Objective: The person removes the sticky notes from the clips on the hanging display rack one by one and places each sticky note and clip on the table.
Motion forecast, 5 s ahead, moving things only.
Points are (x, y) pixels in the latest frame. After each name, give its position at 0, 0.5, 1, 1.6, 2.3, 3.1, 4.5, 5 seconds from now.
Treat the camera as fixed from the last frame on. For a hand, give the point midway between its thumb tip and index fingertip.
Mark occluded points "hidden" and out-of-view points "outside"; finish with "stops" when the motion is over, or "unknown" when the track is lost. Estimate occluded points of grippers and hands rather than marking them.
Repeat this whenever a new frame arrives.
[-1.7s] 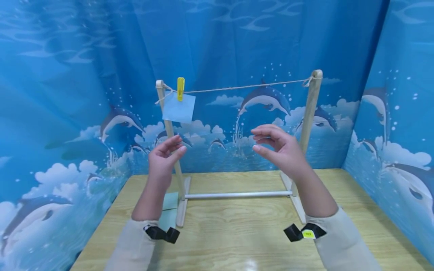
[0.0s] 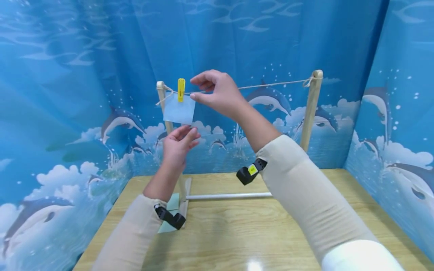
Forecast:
light blue sticky note: (179, 109) (179, 109) (179, 109) (180, 111) (178, 111) (183, 116) (191, 139) (195, 153)
yellow clothespin: (181, 90) (181, 90) (182, 90) (181, 93) (181, 92) (199, 76) (241, 125) (256, 143)
left hand: (193, 126) (192, 123) (192, 122) (192, 125) (190, 126) (192, 132) (192, 156) (188, 171)
right hand: (190, 88) (182, 83) (184, 82) (179, 86) (182, 84) (203, 68) (244, 121) (260, 140)

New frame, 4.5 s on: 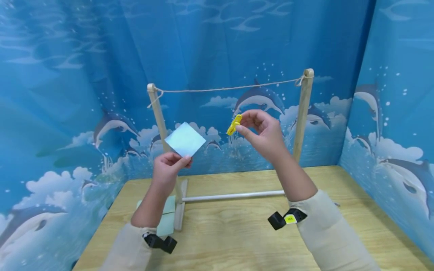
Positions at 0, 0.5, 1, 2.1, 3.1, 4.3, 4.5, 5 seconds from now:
light blue sticky note: (185, 141) (189, 155) (195, 162) (176, 181) (152, 195) (125, 215) (123, 216) (123, 220)
yellow clothespin: (235, 125) (251, 143) (264, 152) (295, 181) (328, 192) (351, 207) (351, 211) (347, 214)
left hand: (186, 158) (183, 173) (186, 171) (164, 187) (139, 203) (112, 221) (109, 224) (112, 227)
right hand: (238, 122) (255, 140) (269, 148) (299, 177) (331, 194) (354, 211) (356, 214) (351, 217)

